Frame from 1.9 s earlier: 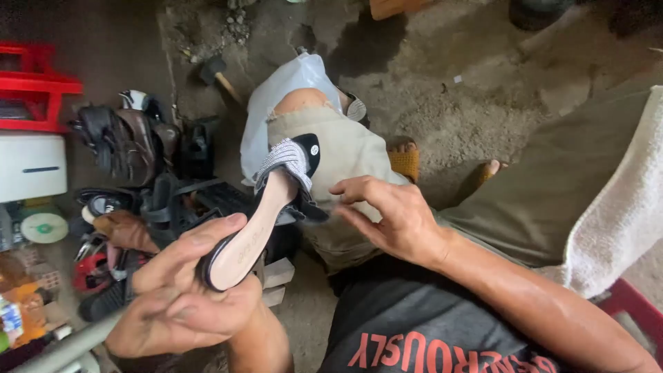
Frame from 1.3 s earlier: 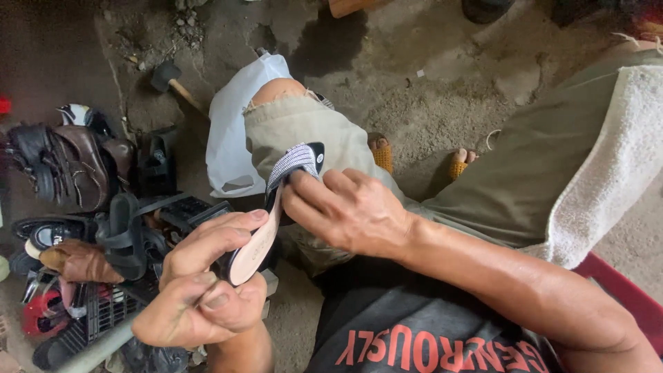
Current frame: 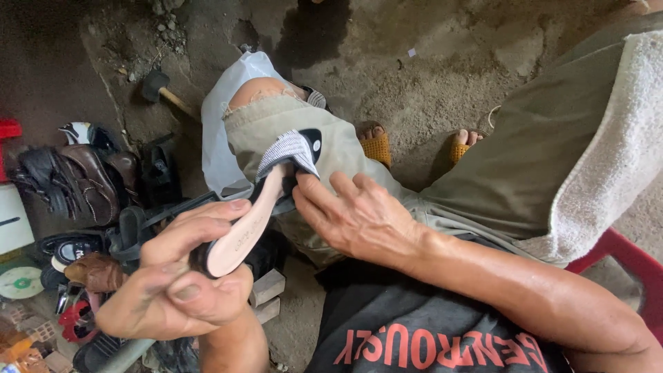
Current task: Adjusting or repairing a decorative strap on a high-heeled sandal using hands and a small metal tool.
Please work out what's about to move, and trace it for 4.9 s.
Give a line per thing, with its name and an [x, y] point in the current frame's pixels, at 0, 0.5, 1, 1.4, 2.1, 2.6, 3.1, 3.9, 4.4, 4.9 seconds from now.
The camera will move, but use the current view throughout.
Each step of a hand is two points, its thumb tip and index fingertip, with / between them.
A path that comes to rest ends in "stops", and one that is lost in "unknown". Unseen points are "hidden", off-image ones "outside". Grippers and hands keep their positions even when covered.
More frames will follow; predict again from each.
black high-heeled sandal with rhinestone strap: [268, 193] [285, 156] [294, 152] stops
small metal razor blade: hidden [194, 218] [209, 208] [213, 206] [215, 203] [214, 202] [204, 186] [202, 173] [199, 177] [212, 194]
left hand: [184, 280]/[164, 274] [213, 220]/[216, 212] [223, 211]/[230, 202] [227, 208]/[233, 202] [229, 206]/[235, 202] [229, 207]/[233, 203] [217, 193]/[223, 190] [214, 183]/[222, 183] [211, 187]/[219, 185] [228, 195]/[231, 193]
right hand: [319, 204]/[301, 190] [355, 196]/[351, 196] [341, 191]/[333, 177] [342, 180]/[330, 171] [320, 224]/[323, 167] [333, 198]/[346, 194] [339, 176]/[313, 176] [336, 168]/[293, 159] [350, 174]/[301, 162] [339, 172]/[327, 154]

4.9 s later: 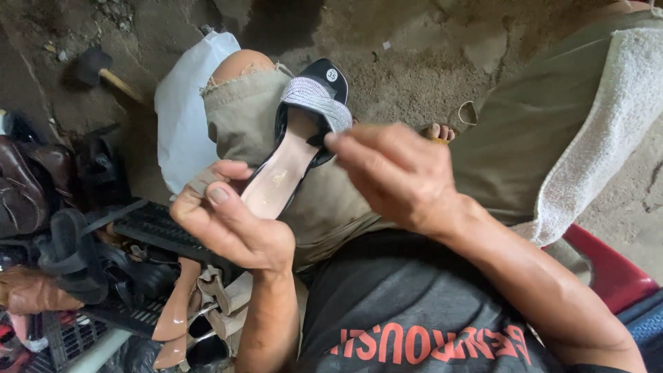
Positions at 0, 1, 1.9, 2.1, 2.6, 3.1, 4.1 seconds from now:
black high-heeled sandal with rhinestone strap: [296, 140] [296, 135] [265, 118] [268, 119] [270, 117] [273, 115] [281, 114]
small metal razor blade: [197, 190] [236, 202] [253, 183] hidden hidden hidden hidden
left hand: [217, 189]/[218, 188] [251, 205]/[246, 202] [257, 191]/[251, 185] [268, 184]/[259, 184] [271, 184]/[265, 181] [267, 183]/[264, 180] [277, 181]/[272, 173]
right hand: [344, 162]/[333, 142] [330, 129]/[323, 127] [333, 137]/[329, 138] [316, 136]/[326, 141] [302, 118]/[306, 117] [313, 121]/[311, 125] [323, 120]/[325, 119]

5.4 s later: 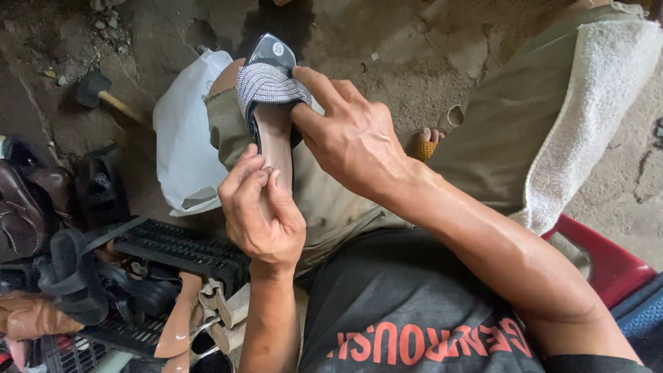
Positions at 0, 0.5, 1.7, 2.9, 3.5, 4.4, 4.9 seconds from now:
black high-heeled sandal with rhinestone strap: [272, 114] [269, 113] [264, 110] [270, 106] [272, 116] [289, 126] [290, 125]
left hand: [273, 177]/[266, 172] [272, 176]/[268, 172] [266, 170]/[262, 165] [272, 167]/[269, 163] [282, 172]/[279, 172] [254, 179]/[249, 181] [264, 172]/[257, 174]
right hand: [304, 119]/[305, 117] [302, 109]/[304, 107] [298, 105]/[298, 101] [300, 93]/[308, 102] [320, 119]/[299, 108] [332, 116]/[327, 102] [324, 122]/[321, 103]

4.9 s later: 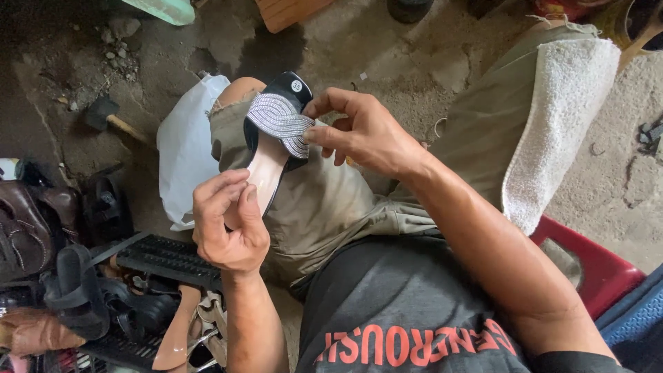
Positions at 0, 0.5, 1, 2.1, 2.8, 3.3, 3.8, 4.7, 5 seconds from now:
black high-heeled sandal with rhinestone strap: [273, 140] [274, 138] [277, 138] [265, 166] [241, 190] [265, 165] [294, 154] [267, 137] [277, 135]
small metal razor blade: hidden hidden hidden [241, 173] [205, 204] [237, 193] hidden hidden hidden
left hand: [250, 182]/[243, 184] [252, 181]/[246, 183] [254, 184]/[248, 184] [245, 186]/[248, 181] [205, 217]/[207, 209] [243, 207]/[244, 199] [258, 208]/[258, 200] [274, 184]/[273, 187] [283, 168]/[281, 177]
right hand: [305, 137]/[304, 120] [312, 127]/[308, 120] [304, 137]/[305, 131] [297, 188]/[290, 167] [294, 204]/[303, 194] [324, 161]/[333, 141] [309, 170]/[322, 126] [294, 135]/[289, 102] [316, 145]/[295, 105]

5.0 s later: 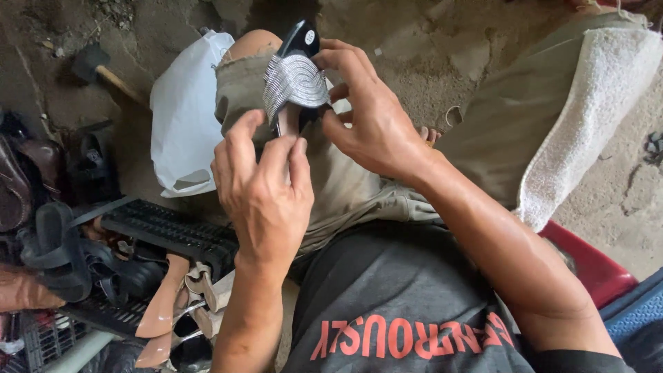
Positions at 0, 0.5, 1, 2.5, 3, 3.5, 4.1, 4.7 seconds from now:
black high-heeled sandal with rhinestone strap: [292, 98] [286, 82] [298, 76] [285, 54] [289, 53] [288, 54] [291, 58] [290, 61]
left hand: [296, 136]/[294, 146] [281, 110]/[276, 116] [293, 98]/[283, 107] [272, 79]/[270, 97] [279, 83]/[276, 95] [283, 87]/[278, 98] [294, 101]/[286, 101] [292, 99]/[284, 101]
right hand: [333, 115]/[315, 67] [321, 120]/[311, 60] [323, 127]/[328, 70] [344, 91]/[324, 81] [336, 90]/[327, 87] [337, 88]/[332, 95] [336, 97]/[330, 95] [342, 93]/[334, 98]

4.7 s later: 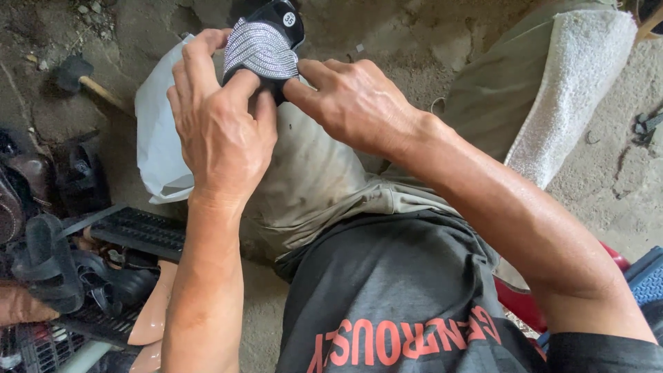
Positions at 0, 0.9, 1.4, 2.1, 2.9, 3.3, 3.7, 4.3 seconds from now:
black high-heeled sandal with rhinestone strap: [261, 59] [263, 64] [256, 62] [247, 63] [251, 68] [230, 77] [229, 99] [230, 105]
left hand: [265, 97]/[256, 99] [269, 114]/[263, 116] [274, 96]/[257, 96] [258, 100]/[252, 89] [270, 114]/[253, 113] [231, 114]/[229, 94] [241, 140]/[245, 145] [219, 194]/[209, 177]
right hand: [317, 89]/[308, 94] [313, 97]/[304, 97] [305, 89]/[304, 96] [300, 91]/[295, 98] [301, 99]/[299, 103] [283, 99]/[277, 97] [274, 127]/[275, 121] [309, 147]/[308, 153]

